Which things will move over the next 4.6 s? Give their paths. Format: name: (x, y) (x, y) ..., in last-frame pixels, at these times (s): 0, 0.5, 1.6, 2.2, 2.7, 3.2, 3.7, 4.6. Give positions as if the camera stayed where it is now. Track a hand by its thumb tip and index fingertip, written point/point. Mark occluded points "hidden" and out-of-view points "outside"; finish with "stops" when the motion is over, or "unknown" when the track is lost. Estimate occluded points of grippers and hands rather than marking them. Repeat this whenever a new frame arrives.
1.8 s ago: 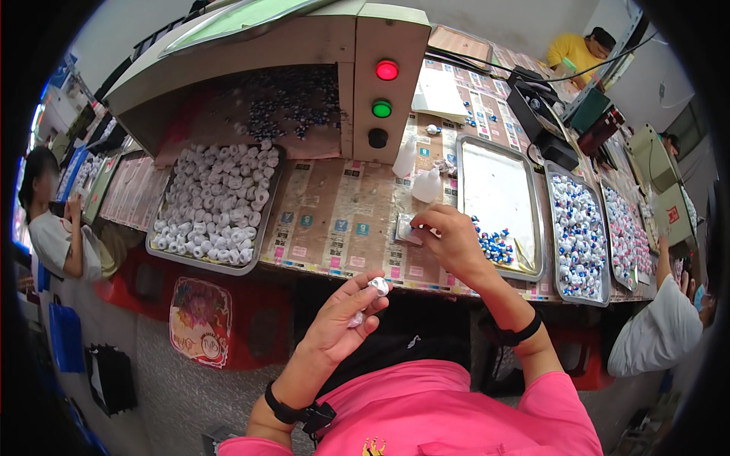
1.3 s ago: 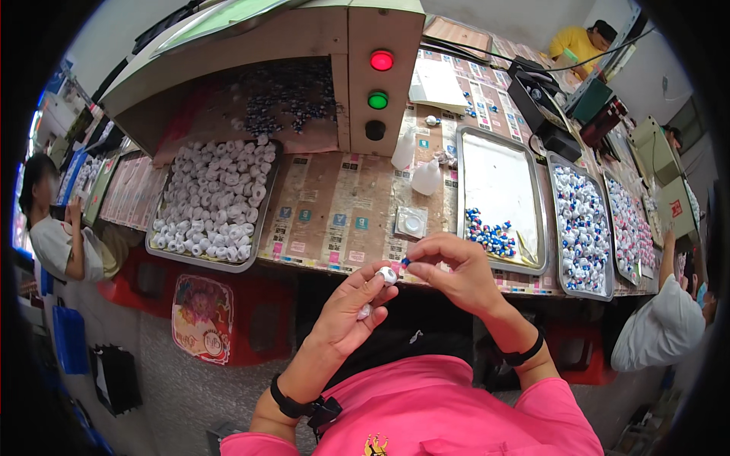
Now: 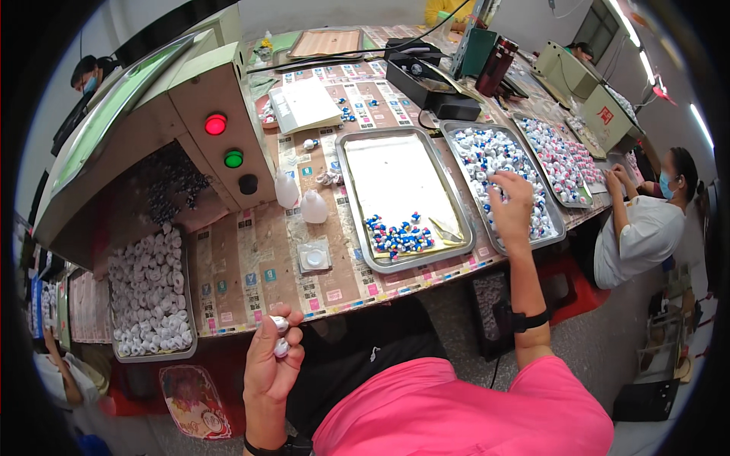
white plastic toy body: (278, 325) (293, 330) (304, 330) (313, 321) (322, 320) hidden hidden hidden
small blue toy head: hidden (413, 209) (319, 255) (318, 314) (327, 315) hidden hidden hidden
white plastic toy body: (281, 348) (294, 357) hidden hidden hidden (267, 336) (294, 328) (301, 323)
left hand: (261, 315)/(284, 306) (276, 324)/(302, 314) (297, 337)/(302, 317) (309, 328)/(311, 309) (327, 323)/(328, 308) (269, 340)/(260, 314) (291, 328)/(294, 313) (296, 327)/(299, 302)
right hand: (496, 190)/(496, 179) (415, 215)/(408, 206) (325, 251)/(321, 247) (329, 312)/(321, 303) (337, 311)/(331, 303) (538, 184)/(540, 181) (420, 225)/(412, 220) (354, 250)/(346, 242)

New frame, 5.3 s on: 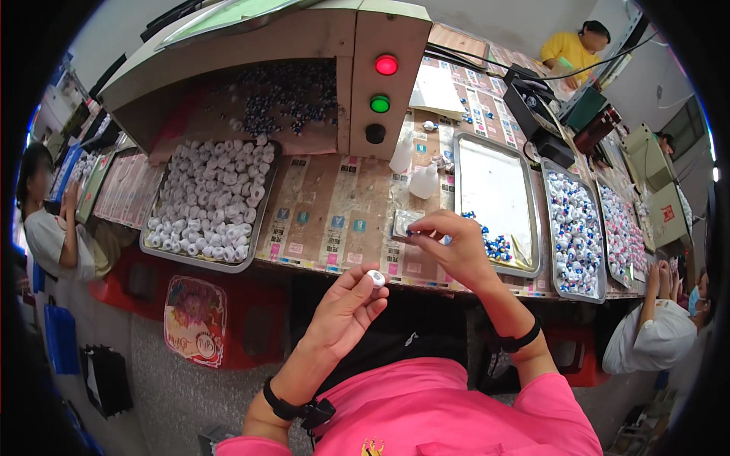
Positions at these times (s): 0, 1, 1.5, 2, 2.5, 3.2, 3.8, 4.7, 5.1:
white plastic toy body: (375, 278) (417, 281) hidden hidden hidden hidden hidden hidden hidden
small blue toy head: (409, 234) (428, 278) hidden hidden hidden hidden hidden hidden hidden
small blue toy head: hidden hidden hidden hidden hidden hidden (490, 221) (455, 258) (441, 254)
left hand: (364, 278)/(376, 265) (412, 289)/(419, 269) (194, 166)/(175, 145) (209, 149)/(199, 142) (195, 161)/(190, 157) (205, 179)/(202, 174) (193, 179)/(190, 182) (339, 247)/(366, 240) (335, 259)/(370, 257)
right hand: (420, 240)/(416, 229) (436, 284)/(435, 273) (597, 239)/(599, 233) (596, 252)/(596, 247) (600, 250)/(600, 241) (509, 243)/(506, 234) (497, 225)/(491, 217) (461, 261)/(455, 251) (450, 257)/(444, 245)

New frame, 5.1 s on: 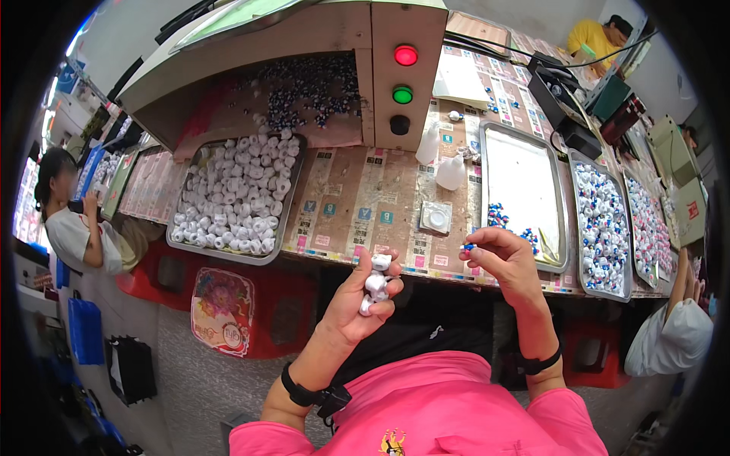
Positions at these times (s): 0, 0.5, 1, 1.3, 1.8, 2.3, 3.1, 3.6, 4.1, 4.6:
small blue toy head: (468, 246) (451, 223) (437, 217) (433, 243) (423, 277) (470, 254) hidden hidden hidden hidden
white plastic toy body: (381, 262) (387, 277) (396, 278) (407, 273) (414, 280) (461, 253) hidden hidden hidden hidden
white plastic toy body: (375, 284) (381, 301) (385, 308) (391, 305) (390, 292) (390, 305) (387, 294) (387, 301) (386, 298) (396, 289)
handful of white toy bodies: (368, 304) (374, 320) (377, 323) (384, 320) (392, 315) (382, 318) (380, 312) (382, 317) (381, 316) (390, 310)
left hand: (361, 251)/(396, 249) (368, 264)/(402, 270) (387, 277)/(402, 269) (398, 273)/(409, 261) (414, 284)/(417, 271) (396, 273)/(410, 272) (379, 288)/(388, 279) (382, 297)/(392, 286) (377, 293)/(391, 285) (386, 286)/(400, 276)
right hand: (476, 250)/(470, 237) (458, 227)/(455, 217) (446, 219)/(442, 213) (445, 247)/(442, 238) (436, 276)/(433, 266) (481, 258)/(479, 251) (615, 233)/(621, 223) (512, 226)/(511, 218) (499, 224)/(500, 215) (507, 220)/(506, 210)

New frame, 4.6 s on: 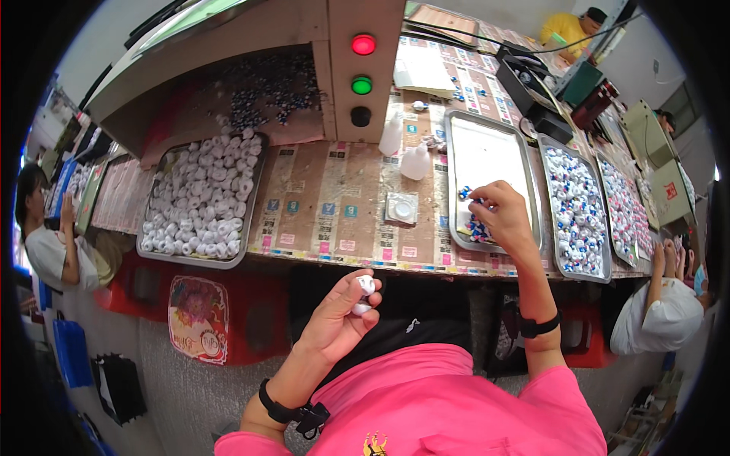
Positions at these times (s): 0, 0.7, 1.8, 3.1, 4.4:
white plastic toy body: (365, 285) (367, 287) (377, 277) (529, 237) hidden
small blue toy head: (473, 201) (411, 209) (386, 276) (538, 234) hidden
handful of white toy bodies: (360, 307) (360, 312) (367, 305) (344, 309) (377, 315)
left hand: (354, 282)/(368, 271) (355, 284)/(372, 275) (364, 276)/(376, 271) (365, 300)/(378, 299) (382, 300)/(393, 288)
right hand: (476, 207)/(475, 197) (417, 212)/(414, 204) (400, 279)/(395, 266) (544, 240)/(544, 232) (548, 225)/(550, 215)

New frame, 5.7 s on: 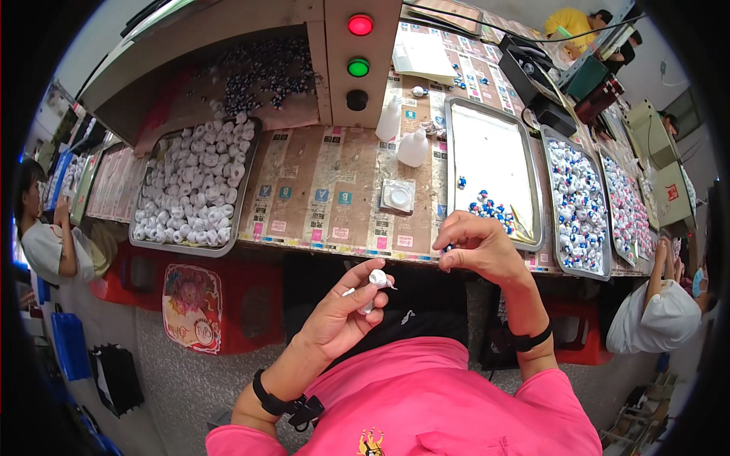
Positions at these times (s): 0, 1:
handful of white toy bodies: (372, 288) (344, 293)
small blue toy head: (447, 247) (412, 196)
left hand: (371, 283)/(379, 260) (355, 295)/(359, 273)
right hand: (443, 263)/(438, 246) (418, 201)/(415, 188)

